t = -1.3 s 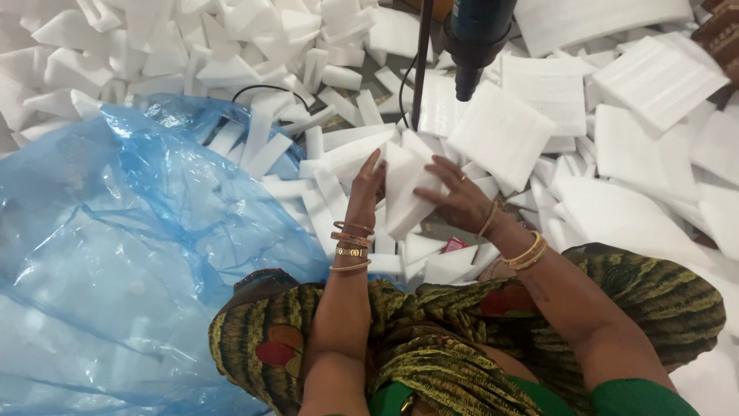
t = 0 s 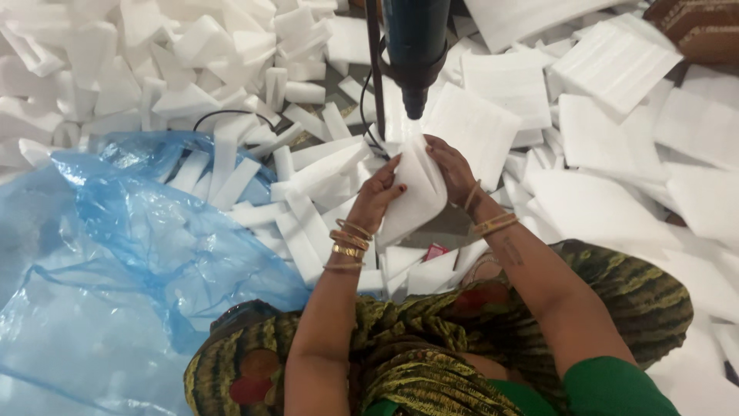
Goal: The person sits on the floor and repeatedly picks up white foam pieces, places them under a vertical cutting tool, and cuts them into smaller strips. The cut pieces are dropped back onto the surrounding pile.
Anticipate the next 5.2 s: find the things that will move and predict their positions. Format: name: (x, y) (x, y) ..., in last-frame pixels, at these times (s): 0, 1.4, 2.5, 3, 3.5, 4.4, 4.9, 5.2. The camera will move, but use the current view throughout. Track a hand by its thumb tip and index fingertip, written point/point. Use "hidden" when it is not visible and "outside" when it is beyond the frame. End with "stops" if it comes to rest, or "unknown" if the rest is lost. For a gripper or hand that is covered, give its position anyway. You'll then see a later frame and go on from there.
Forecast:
folded white foam corner piece: (413, 194) (419, 228) (415, 227) (360, 243) hidden hidden hidden hidden
white foam triangle: (402, 260) (402, 260) (402, 260) (402, 260) (402, 260) (388, 259) (399, 242) (399, 233)
left hand: (404, 189)/(403, 157) (416, 219)/(411, 186) (410, 217)/(406, 186) (340, 233)/(339, 225) (297, 90)/(277, 72) (364, 240)/(355, 231) (333, 242)/(316, 225) (339, 246)/(319, 223)
right hand: (432, 151)/(419, 140) (420, 179)/(404, 165) (417, 183)/(409, 175) (422, 199)/(422, 203) (429, 251)/(430, 238) (429, 291)/(421, 271) (423, 221)/(428, 214) (430, 208)/(435, 206)

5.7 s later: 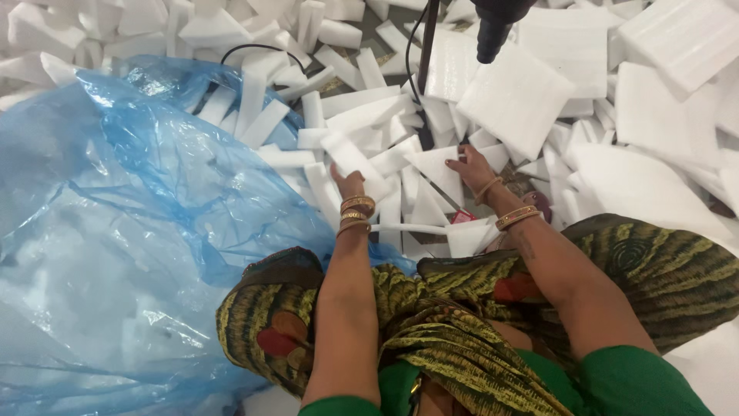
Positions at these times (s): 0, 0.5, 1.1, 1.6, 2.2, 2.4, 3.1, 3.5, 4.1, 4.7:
long white foam strip: (356, 165) (425, 152) (411, 146) (428, 170) (429, 173) (429, 174) (446, 167) (460, 128) (454, 180) (426, 184)
white foam triangle: (439, 170) (456, 153) (459, 146) (469, 143) (471, 141) (468, 142) (493, 133) (512, 88) (511, 125) (451, 144)
left hand: (361, 177)/(335, 160) (418, 165)/(416, 147) (403, 148)/(401, 137) (428, 160)/(419, 129) (432, 165)/(420, 131) (432, 166)/(420, 133) (440, 150)/(436, 124) (450, 98)/(449, 69) (450, 149)/(445, 123) (422, 158)/(418, 134)
right hand: (447, 161)/(452, 153) (451, 147)/(444, 138) (437, 162)/(440, 135) (459, 153)/(454, 126) (459, 153)/(454, 126) (459, 152)/(455, 126) (474, 142)/(471, 118) (489, 91)/(483, 73) (487, 141)/(479, 115) (449, 150)/(446, 126)

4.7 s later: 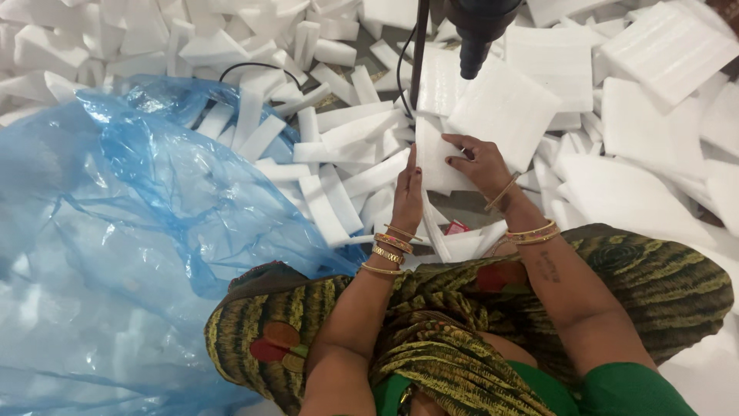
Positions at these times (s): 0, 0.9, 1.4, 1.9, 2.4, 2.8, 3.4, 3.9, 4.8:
long white foam strip: (424, 196) (363, 183) (371, 187) (380, 189) (378, 184) (412, 192) (421, 194) (434, 181) (436, 209)
white foam triangle: (440, 162) (394, 185) (404, 196) (410, 198) (403, 198) (436, 212) (448, 220) (460, 206) (464, 225)
white foam triangle: hidden hidden hidden (405, 256) (453, 172) (453, 165) (450, 170) (457, 157) (456, 179)
left hand: (419, 171)/(415, 146) (354, 161)/(343, 149) (365, 166)/(359, 149) (374, 164)/(365, 149) (374, 163)/(364, 148) (413, 168)/(405, 150) (421, 171)/(415, 151) (430, 153)/(432, 136) (426, 180)/(427, 160)
right hand: (447, 163)/(444, 138) (434, 184)/(426, 176) (415, 256)/(410, 234) (406, 254)/(415, 244) (462, 152)/(469, 154) (463, 152)/(458, 135) (456, 162)/(449, 142) (466, 147)/(458, 128) (463, 164)/(454, 148)

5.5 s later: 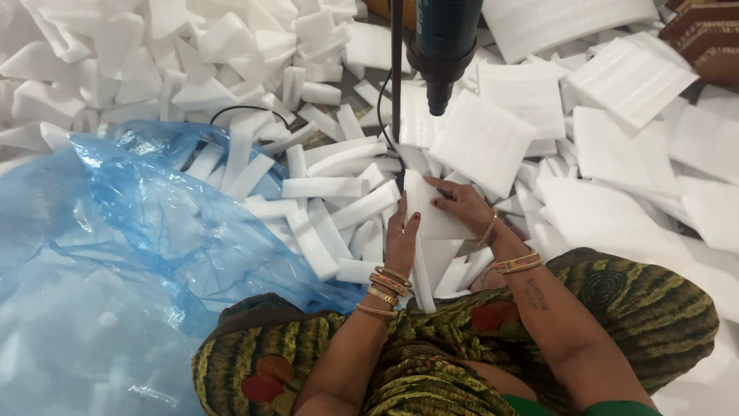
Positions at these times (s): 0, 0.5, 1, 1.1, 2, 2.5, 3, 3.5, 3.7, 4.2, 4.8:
long white foam strip: (413, 240) (414, 240) (418, 246) (430, 223) (446, 231) (449, 219) (434, 154) (450, 210) (451, 229) (459, 247) (442, 221)
white foam triangle: (439, 257) (438, 261) (398, 212) (412, 219) (423, 237) (423, 227) (405, 159) (426, 208) (426, 228) (434, 242) (416, 218)
white foam triangle: (435, 215) (440, 219) (422, 187) (439, 181) (441, 211) (444, 198) hidden hidden hidden hidden hidden
left hand: (417, 216)/(406, 193) (414, 214)/(412, 193) (419, 218)/(437, 205) (394, 209)/(405, 200) (422, 220)/(411, 190) (421, 207)/(416, 179) (402, 129)/(401, 106) (420, 190)/(416, 164) (423, 210)/(419, 184) (434, 224)/(432, 194) (411, 204)/(405, 172)
right hand: (434, 204)/(426, 181) (448, 184)/(438, 169) (448, 191)/(429, 178) (464, 173)/(450, 162) (434, 189)/(424, 184) (439, 177)/(424, 168) (435, 108)/(418, 107) (435, 163)/(422, 147) (436, 184)/(423, 166) (444, 184)/(426, 169) (433, 196)/(426, 173)

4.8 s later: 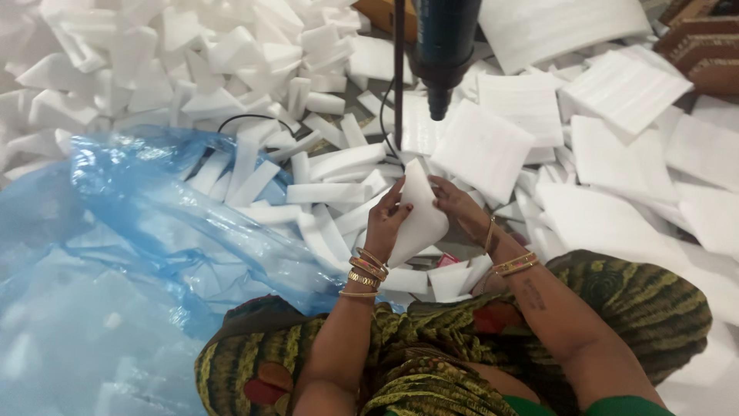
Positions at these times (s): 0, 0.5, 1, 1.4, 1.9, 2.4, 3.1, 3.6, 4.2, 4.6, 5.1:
long white foam strip: (441, 225) (410, 207) (442, 229) (454, 234) (457, 220) (441, 158) (458, 242) (465, 251) (466, 266) (465, 254) (462, 244)
white foam triangle: (416, 222) (408, 200) (434, 200) (447, 211) (451, 198) hidden hidden hidden hidden hidden hidden
white foam triangle: hidden (398, 191) (408, 223) (424, 231) (428, 219) (409, 160) (432, 236) (439, 243) (443, 251) (442, 241) (438, 232)
left hand: (411, 208)/(405, 178) (371, 190)/(385, 181) (406, 214)/(396, 179) (425, 228)/(421, 190) (425, 214)/(421, 177) (410, 145)/(404, 109) (431, 228)/(424, 194) (440, 237)/(434, 198) (443, 249)/(446, 208) (441, 239)/(440, 198) (439, 229)/(434, 188)
right hand: (433, 201)/(426, 179) (420, 230)/(418, 182) (448, 184)/(440, 172) (444, 191)/(436, 180) (448, 173)/(433, 166) (432, 112)/(422, 118) (439, 193)/(424, 179) (447, 191)/(429, 181) (468, 164)/(434, 174) (466, 170)/(447, 190) (464, 160)/(444, 181)

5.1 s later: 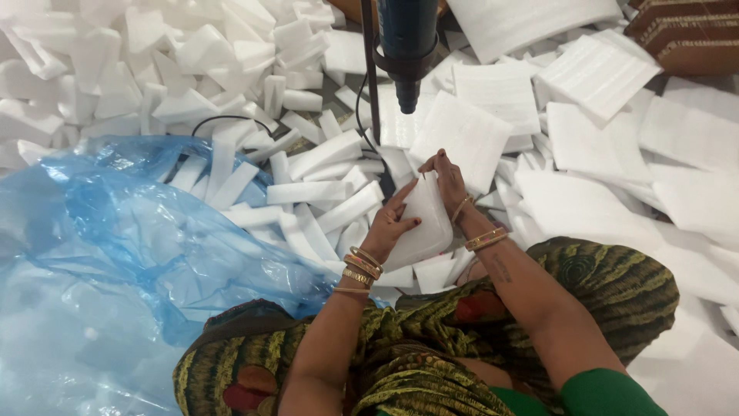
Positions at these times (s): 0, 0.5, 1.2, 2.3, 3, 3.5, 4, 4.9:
long white foam strip: (446, 237) (430, 186) (433, 221) (422, 183) (428, 177) (434, 155) (404, 175) (408, 186)
white foam triangle: hidden hidden hidden (423, 200) hidden hidden (408, 192) (410, 205)
white foam triangle: (421, 226) (403, 181) (419, 217) (419, 170) (422, 186) (427, 167) (403, 162) (407, 173)
left hand: (421, 224)/(415, 182) (403, 173)/(396, 136) (414, 232)/(422, 191) (384, 195)/(368, 172) (389, 143)/(390, 144) (392, 127)/(396, 128) (377, 181)/(360, 169) (362, 186)/(366, 181)
right hand: (444, 152)/(426, 174) (409, 116)/(401, 125) (435, 181)/(429, 185) (471, 169)/(460, 162) (459, 177)/(445, 180) (469, 162)/(461, 156) (451, 179)/(454, 157) (453, 183)/(447, 170)

